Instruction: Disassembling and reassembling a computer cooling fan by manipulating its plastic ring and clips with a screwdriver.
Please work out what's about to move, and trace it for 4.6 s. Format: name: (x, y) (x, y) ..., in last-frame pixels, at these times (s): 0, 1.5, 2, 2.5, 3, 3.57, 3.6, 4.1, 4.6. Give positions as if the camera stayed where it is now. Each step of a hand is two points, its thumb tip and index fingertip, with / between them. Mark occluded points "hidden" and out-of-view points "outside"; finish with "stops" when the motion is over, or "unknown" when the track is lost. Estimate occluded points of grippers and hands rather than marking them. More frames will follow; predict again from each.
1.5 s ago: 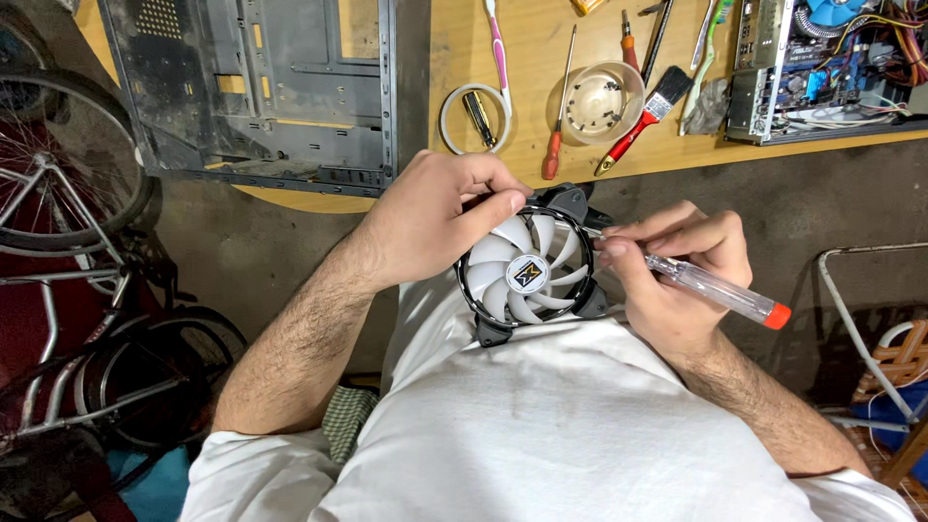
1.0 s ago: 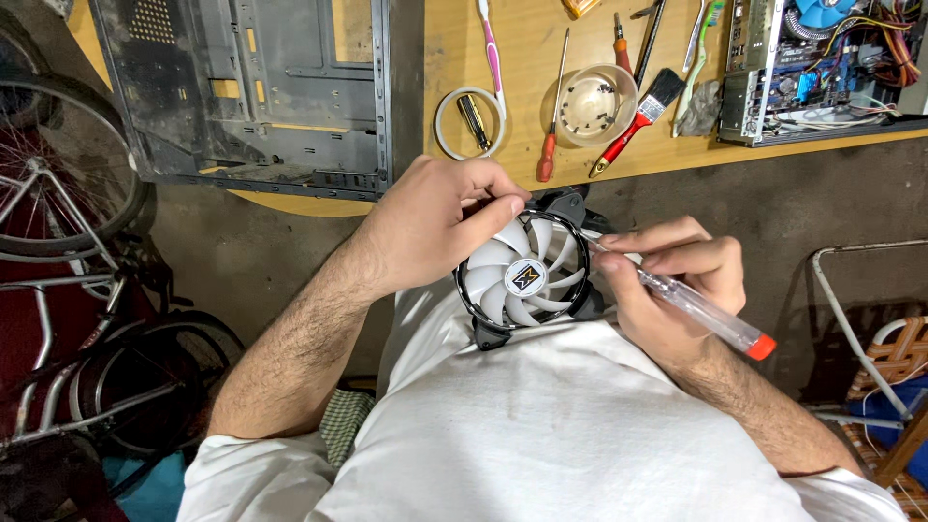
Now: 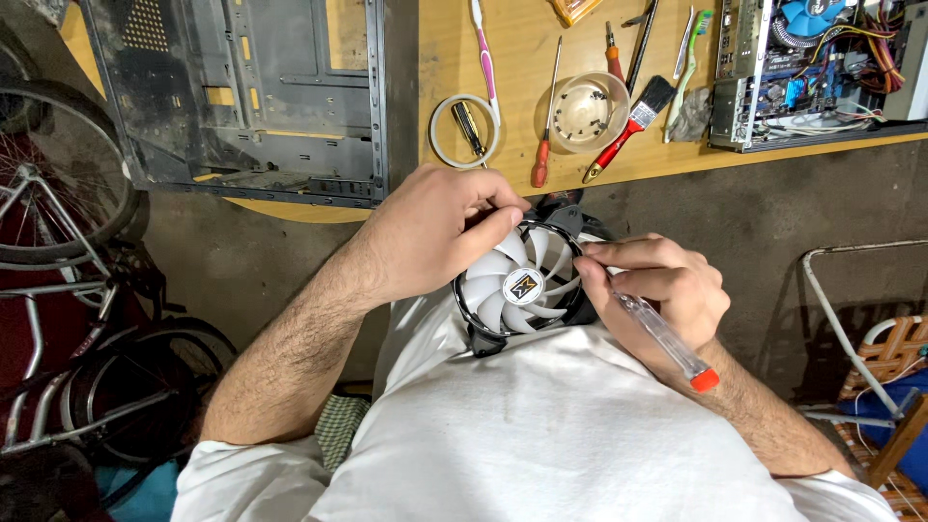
black cooling fan with white blades: (523, 284) (528, 276) (531, 271) (536, 267) (537, 265) (543, 272) stops
clear screwdriver with red cap: (652, 325) (653, 323) (654, 323) (667, 324) (675, 306) (649, 332) (649, 332) (678, 343) (662, 336)
left hand: (515, 213)/(516, 222) (526, 208)/(525, 214) (526, 202)/(525, 210) (533, 197)/(532, 205) (534, 195)/(530, 205) (540, 202)/(541, 209) (541, 203)/(541, 210) (534, 205)/(531, 211) (532, 204)/(536, 212)
right hand: (580, 264)/(614, 288) (590, 255)/(623, 279) (588, 252)/(614, 281) (581, 248)/(624, 276) (601, 242)/(624, 269) (596, 259)/(615, 283) (598, 259)/(616, 284) (613, 275)/(639, 299) (601, 281)/(608, 295)

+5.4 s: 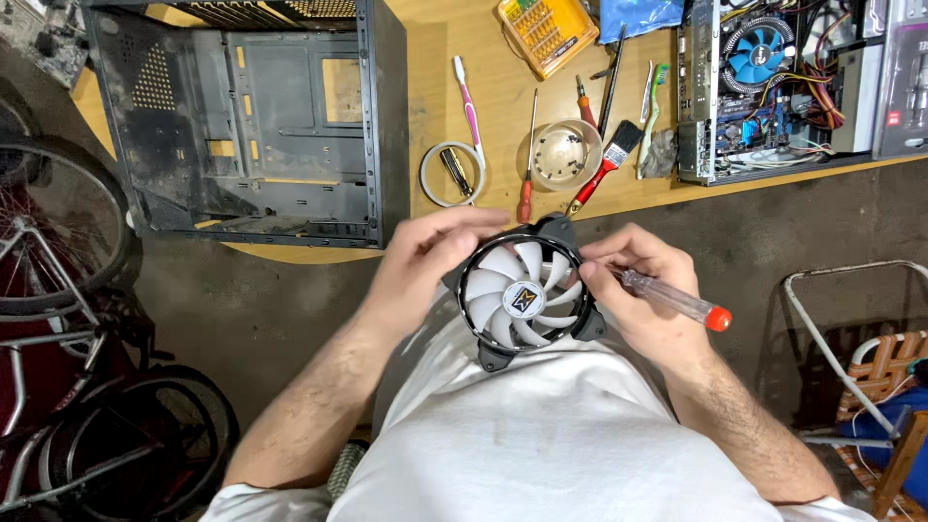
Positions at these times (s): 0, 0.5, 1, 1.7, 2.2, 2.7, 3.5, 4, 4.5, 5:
black cooling fan with white blades: (523, 296) (524, 300) (508, 310) (510, 307) (527, 310) (529, 314) (532, 322) stops
clear screwdriver with red cap: (660, 293) (646, 318) (634, 342) (660, 373) (644, 363) (631, 372) (646, 392) stops
left hand: (478, 233)/(508, 209) (453, 284)/(464, 245) (442, 282)/(457, 253) (477, 262)/(520, 238) (523, 256)/(548, 246) (529, 259)/(547, 249) (536, 272)/(554, 258) (537, 275)/(556, 261) (539, 281)/(558, 265) (524, 273)/(545, 264)
right hand: (585, 265)/(582, 251) (588, 277)/(582, 267) (580, 286)/(572, 284) (590, 331)/(612, 333) (591, 313)/(612, 330) (586, 320)/(605, 338) (590, 332)/(608, 352) stops

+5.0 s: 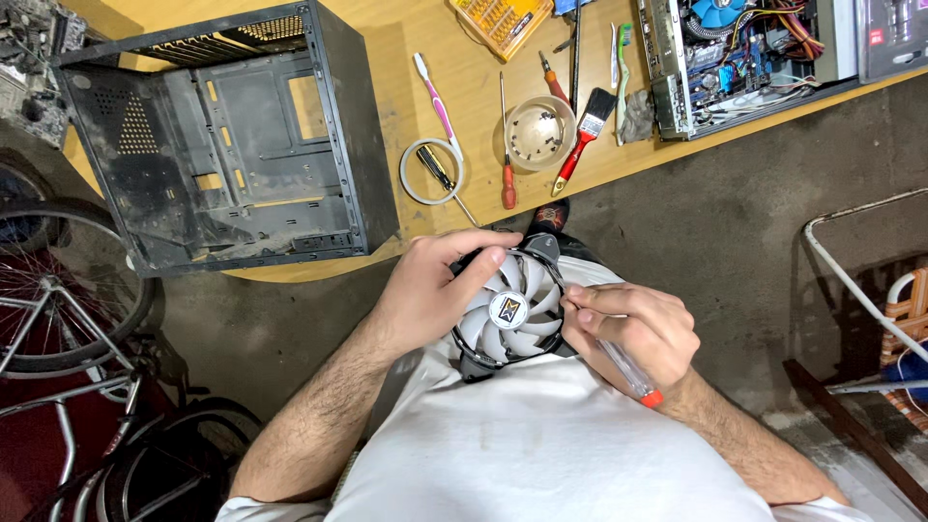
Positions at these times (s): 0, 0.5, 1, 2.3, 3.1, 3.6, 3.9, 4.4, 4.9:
black cooling fan with white blades: (509, 309) (513, 308) (510, 305) (518, 288) (528, 256) (505, 228) (511, 204) (517, 228) (473, 238)
clear screwdriver with red cap: (616, 357) (617, 358) (611, 351) (648, 272) (653, 234) (604, 120) (580, 70) stops
left hand: (495, 256)/(517, 244) (496, 257)/(521, 246) (494, 253)/(519, 240) (464, 245)/(493, 200) (474, 266)/(478, 239) (451, 243)/(450, 223) (467, 250)/(468, 226) (476, 264)/(504, 268) (434, 244)/(441, 225)
right hand: (565, 306)/(581, 321) (569, 303)/(583, 322) (562, 303)/(576, 318) (576, 257)/(581, 244) (585, 233)/(598, 204) (601, 152)/(615, 121) (573, 182)/(556, 163) (551, 216)/(563, 206) (521, 232)/(521, 200)

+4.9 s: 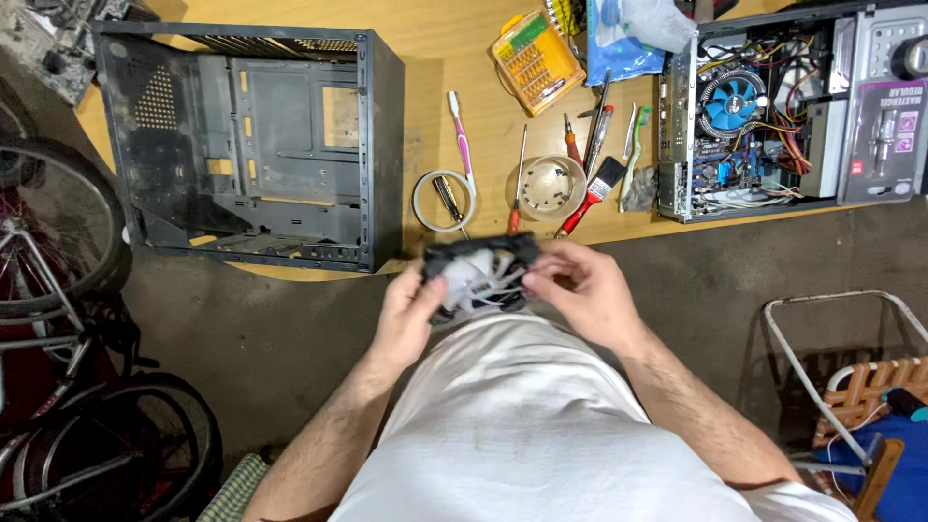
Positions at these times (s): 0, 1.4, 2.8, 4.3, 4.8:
black cooling fan with white blades: (480, 278) (377, 265) (455, 301) (516, 302) (510, 300)
white plastic ring: (444, 200) (439, 191) (438, 313) (510, 307) (502, 307)
left hand: (443, 277)/(452, 260) (322, 250)/(358, 234) (398, 257)/(455, 246) (459, 263)/(503, 241) (454, 264)/(490, 240)
right hand: (526, 282)/(531, 251) (478, 230)/(438, 170) (433, 365)/(453, 276) (507, 360)/(510, 268) (500, 354)/(500, 269)

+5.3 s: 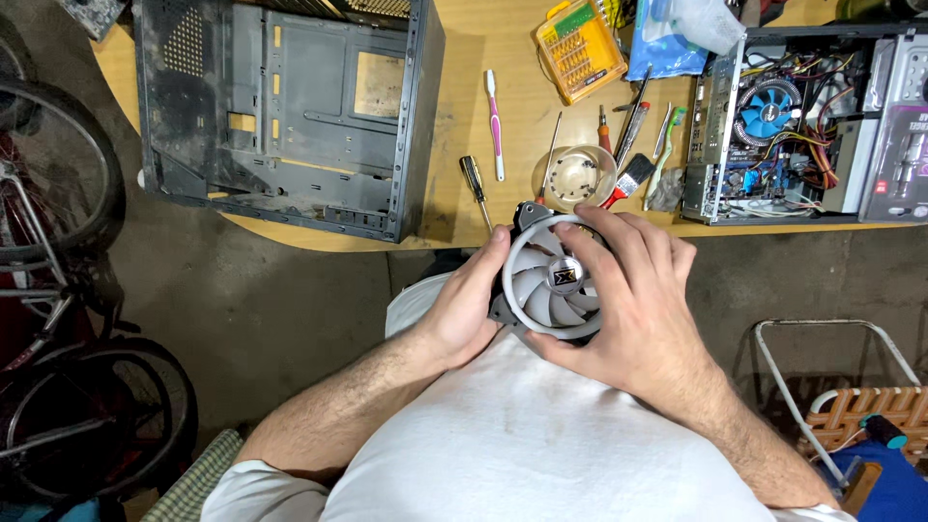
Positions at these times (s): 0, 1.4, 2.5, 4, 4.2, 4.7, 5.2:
black cooling fan with white blades: (558, 277) (557, 289) (577, 284) (548, 295) (549, 296) (563, 278) (554, 301)
white plastic ring: (560, 277) (558, 302) (577, 288) (549, 310) (551, 308) (566, 284) (554, 308)
left hand: (503, 230)/(545, 225) (522, 267)/(533, 229) (528, 272)/(531, 246) (538, 274)/(546, 243) (539, 267)/(546, 238) (517, 288)/(520, 259) (537, 292)/(539, 262)
right hand: (527, 334)/(562, 228) (617, 283)/(622, 234) (652, 260)/(645, 221) (550, 277)/(554, 264) (549, 272)/(558, 265) (626, 245)/(630, 249) (547, 277)/(553, 265)

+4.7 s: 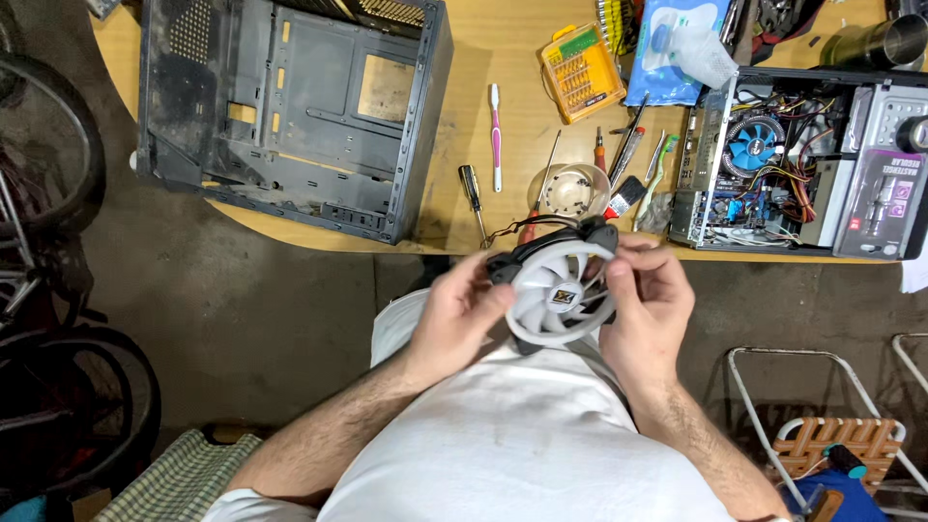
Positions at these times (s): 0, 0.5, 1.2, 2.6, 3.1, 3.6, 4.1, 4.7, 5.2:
black cooling fan with white blades: (558, 287) (549, 308) (546, 312) (541, 316) (545, 304) (549, 303) (539, 250) (551, 273) (572, 303)
white plastic ring: (561, 293) (549, 315) (548, 320) (540, 321) (546, 310) (548, 310) (539, 250) (549, 280) (571, 310)
left hand: (514, 294)/(517, 266) (533, 298)/(536, 269) (532, 282)/(530, 282) (545, 283)/(554, 278) (505, 283)/(507, 263) (514, 296)/(505, 268) (502, 244)/(502, 265) (518, 286)/(516, 242) (540, 320)/(545, 280)
right hand: (620, 259)/(624, 263) (544, 284)/(551, 272) (544, 285)/(546, 279) (561, 303)/(578, 310) (588, 288)/(602, 254) (594, 312)/(603, 284) (565, 282)/(570, 247) (585, 274)/(583, 247) (572, 320)/(592, 291)

